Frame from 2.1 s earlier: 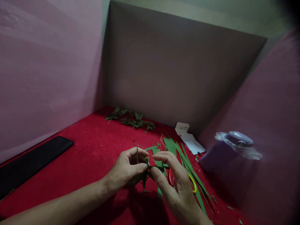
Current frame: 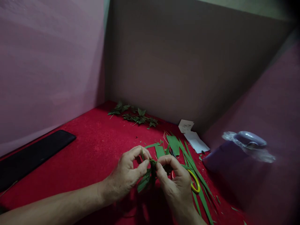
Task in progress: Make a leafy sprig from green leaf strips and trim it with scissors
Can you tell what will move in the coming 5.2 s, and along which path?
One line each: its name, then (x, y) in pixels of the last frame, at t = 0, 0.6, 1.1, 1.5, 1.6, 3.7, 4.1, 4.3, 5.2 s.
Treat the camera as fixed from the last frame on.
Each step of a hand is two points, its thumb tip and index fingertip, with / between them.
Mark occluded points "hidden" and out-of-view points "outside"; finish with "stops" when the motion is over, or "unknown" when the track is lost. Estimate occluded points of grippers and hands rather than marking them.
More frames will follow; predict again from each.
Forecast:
woven green leaf sprig: (151, 171) (151, 173) (151, 174) (150, 174) (150, 174) (149, 174) (149, 171) (149, 172) (155, 165)
left hand: (149, 161)/(148, 166) (150, 162)/(148, 166) (151, 164)/(151, 160) (153, 166)/(150, 164) (153, 166)/(150, 164) (151, 162)/(148, 157) (148, 158)/(147, 154) (148, 158)/(147, 154) (155, 173)/(151, 165)

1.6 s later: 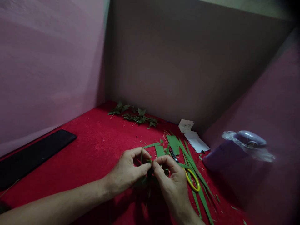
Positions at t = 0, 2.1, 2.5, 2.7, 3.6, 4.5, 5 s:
woven green leaf sprig: (150, 173) (149, 173) (148, 170) (148, 171) (155, 164) (155, 167) (155, 168)
left hand: (153, 165)/(150, 163) (151, 161)/(148, 156) (148, 157)/(147, 153) (148, 157)/(147, 153) (155, 172)/(151, 164) (155, 176)/(150, 165) (155, 178)/(150, 167)

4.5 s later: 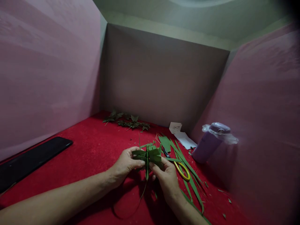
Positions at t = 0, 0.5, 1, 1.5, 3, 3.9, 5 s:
woven green leaf sprig: (147, 157) (147, 157) (147, 156) (146, 156) (146, 158) (165, 158) (157, 153)
left hand: (148, 163)/(143, 156) (148, 165)/(144, 157) (147, 163)/(144, 155) (149, 162)/(146, 154) (145, 153)/(143, 151) (145, 153)/(148, 157) (140, 148)/(139, 150)
right hand: (149, 161)/(149, 160) (150, 161)/(149, 160) (150, 161)/(149, 157) (148, 162)/(147, 159) (148, 163)/(148, 163) (163, 160)/(160, 162) (161, 157)/(161, 158)

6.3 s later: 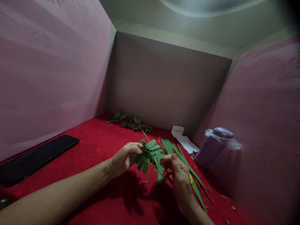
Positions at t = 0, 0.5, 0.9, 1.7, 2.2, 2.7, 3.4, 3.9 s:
woven green leaf sprig: (149, 154) (148, 153) (143, 150) (156, 146) (156, 147) (157, 146) (161, 149) (171, 151)
left hand: (141, 152)/(145, 150) (141, 151)/(143, 152) (139, 148)/(143, 148) (140, 141)/(142, 135) (139, 139)/(141, 136) (140, 140)/(142, 138) (138, 133)/(137, 141) (131, 189)/(128, 204)
right hand: (173, 156)/(163, 164) (155, 168)/(155, 177) (153, 167)/(151, 178) (159, 162)/(159, 170) (159, 163)/(158, 166) (158, 162)/(156, 168) (157, 161)/(156, 165) (170, 169)/(167, 169)

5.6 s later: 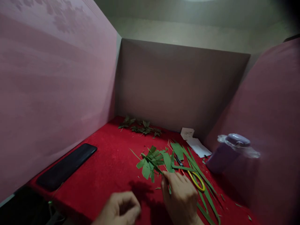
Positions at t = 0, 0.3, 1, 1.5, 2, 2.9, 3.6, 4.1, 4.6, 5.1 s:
woven green leaf sprig: (150, 162) (148, 169) (149, 169) (151, 170) (153, 168) (153, 160) (155, 166) (155, 166) (152, 161) (153, 163)
left hand: (140, 209)/(142, 221) (136, 160)/(134, 165) (140, 166)/(136, 162) (144, 162)/(139, 158) (150, 169)/(148, 158) (150, 162)/(151, 154) (155, 169)/(154, 160) (155, 167)/(154, 160) (153, 162)/(153, 157) (154, 165)/(150, 156)
right hand: (164, 177)/(163, 175) (161, 181)/(159, 188) (156, 198)/(151, 206) (145, 199)/(143, 208) (142, 195)/(140, 204) (159, 169)/(160, 162) (158, 172)/(155, 168) (157, 172)/(155, 166) (161, 166)/(160, 167) (156, 170)/(155, 169)

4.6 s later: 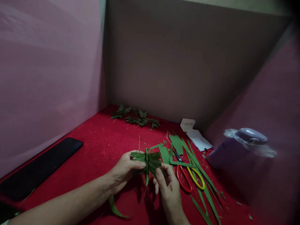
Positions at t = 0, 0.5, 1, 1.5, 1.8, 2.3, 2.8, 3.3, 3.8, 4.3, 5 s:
right hand: (157, 169)/(156, 168) (151, 173)/(150, 171) (148, 174)/(149, 172) (148, 174)/(148, 171) (148, 173)/(147, 169) (148, 174)/(147, 170) (147, 174)/(147, 171) (147, 175)/(147, 173) (147, 175)/(147, 173) (147, 176)/(147, 174) (173, 166)/(161, 166)

